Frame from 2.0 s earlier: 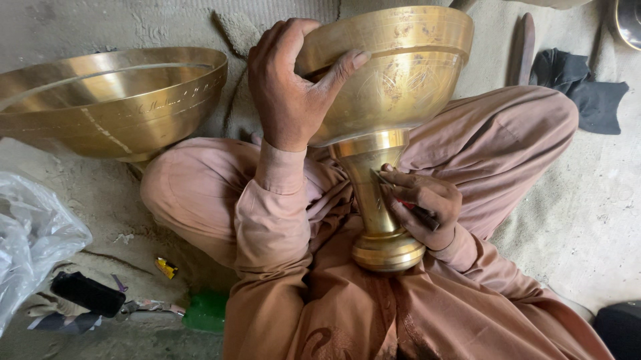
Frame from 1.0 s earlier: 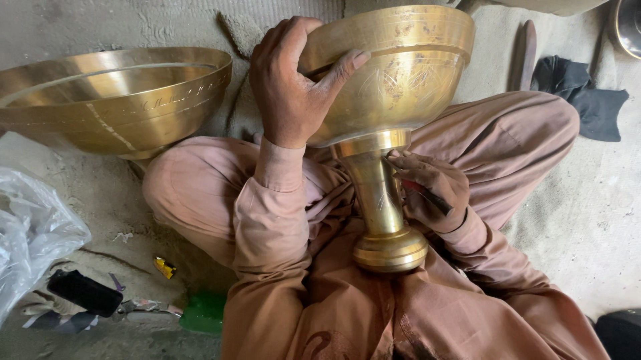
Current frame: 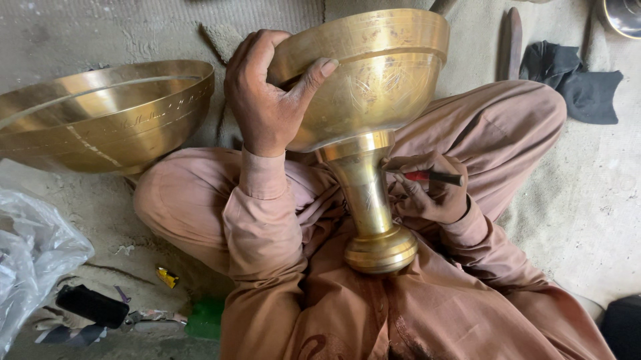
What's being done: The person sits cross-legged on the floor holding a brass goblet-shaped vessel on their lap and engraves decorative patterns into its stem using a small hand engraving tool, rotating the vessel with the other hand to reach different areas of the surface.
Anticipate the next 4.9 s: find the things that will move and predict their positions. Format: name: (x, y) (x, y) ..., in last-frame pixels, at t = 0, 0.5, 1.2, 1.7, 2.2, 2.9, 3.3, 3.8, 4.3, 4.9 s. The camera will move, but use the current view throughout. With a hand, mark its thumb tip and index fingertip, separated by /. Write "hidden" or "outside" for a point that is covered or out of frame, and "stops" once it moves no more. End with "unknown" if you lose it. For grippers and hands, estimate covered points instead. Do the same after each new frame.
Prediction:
red and black engraving tool: (423, 177) (407, 187) (416, 179) (404, 193) (406, 190) (406, 192) (401, 196) (399, 198) (395, 201) (400, 200)
right hand: (404, 178)/(410, 168) (389, 176)/(390, 170) (398, 183)/(403, 173) (392, 185)/(397, 182) (388, 181)/(400, 177) (390, 178)/(398, 180) (387, 192)/(393, 184) (383, 191)/(386, 184) (381, 196)/(385, 187) (383, 193)/(391, 189)

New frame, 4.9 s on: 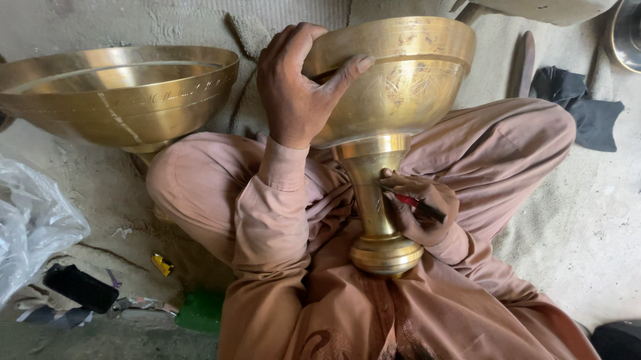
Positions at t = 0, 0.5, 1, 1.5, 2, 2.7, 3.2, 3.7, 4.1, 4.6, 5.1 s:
red and black engraving tool: (413, 203) (433, 188) (444, 187) (423, 201) (418, 194) (417, 204) (415, 209) (425, 196) (423, 190) (429, 188) (432, 195)
left hand: (368, 64)/(331, 46) (287, 90)/(269, 84) (319, 80)/(295, 43) (376, 51)/(349, 12) (380, 43)/(351, 2) (382, 46)/(355, 6) (381, 45)/(352, 7) (379, 47)/(350, 8) stops
right hand: (396, 196)/(404, 191) (417, 185)/(406, 198) (425, 183)/(427, 183) (406, 183)/(421, 187) (395, 174)/(409, 180) (396, 188)/(403, 191) (394, 197)/(401, 201) (403, 175)/(411, 177) (404, 169)/(410, 170) (406, 180)/(417, 173) (411, 183)/(417, 181)

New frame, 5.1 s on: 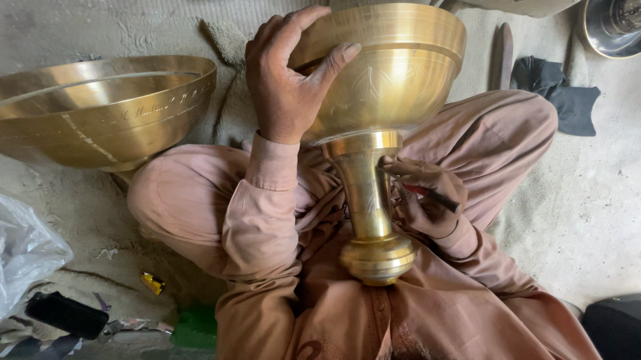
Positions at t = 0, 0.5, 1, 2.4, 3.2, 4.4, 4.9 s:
brass goblet-shaped vessel: (366, 116) (363, 118) (365, 120) (369, 121) (364, 115) (350, 120) (351, 119)
red and black engraving tool: (422, 192) (413, 186) (422, 183) (416, 206) (435, 222) (416, 189) (399, 193)
left hand: (358, 49)/(325, 11) (358, 51)/(326, 14) (358, 53)/(326, 17) (369, 58)/(335, 23) (289, 92)/(267, 52) (322, 70)/(287, 50) (320, 70)/(284, 50)
right hand: (400, 181)/(406, 178) (396, 174)/(401, 172) (402, 185)/(407, 175) (394, 194)/(402, 195) (415, 210)/(422, 211) (396, 180)/(402, 178) (376, 181)/(389, 182)

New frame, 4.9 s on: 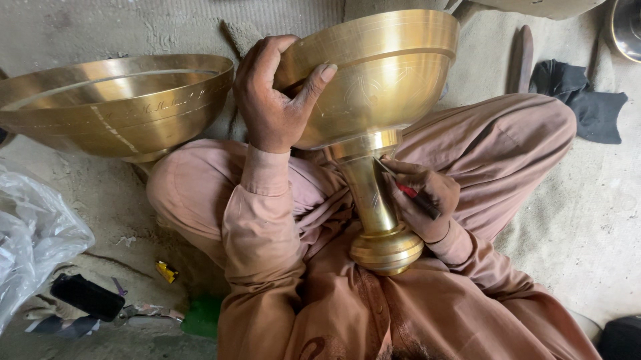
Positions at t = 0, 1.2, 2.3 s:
right hand: (387, 180)/(399, 181) (391, 190)/(392, 187) (397, 172)/(401, 171)

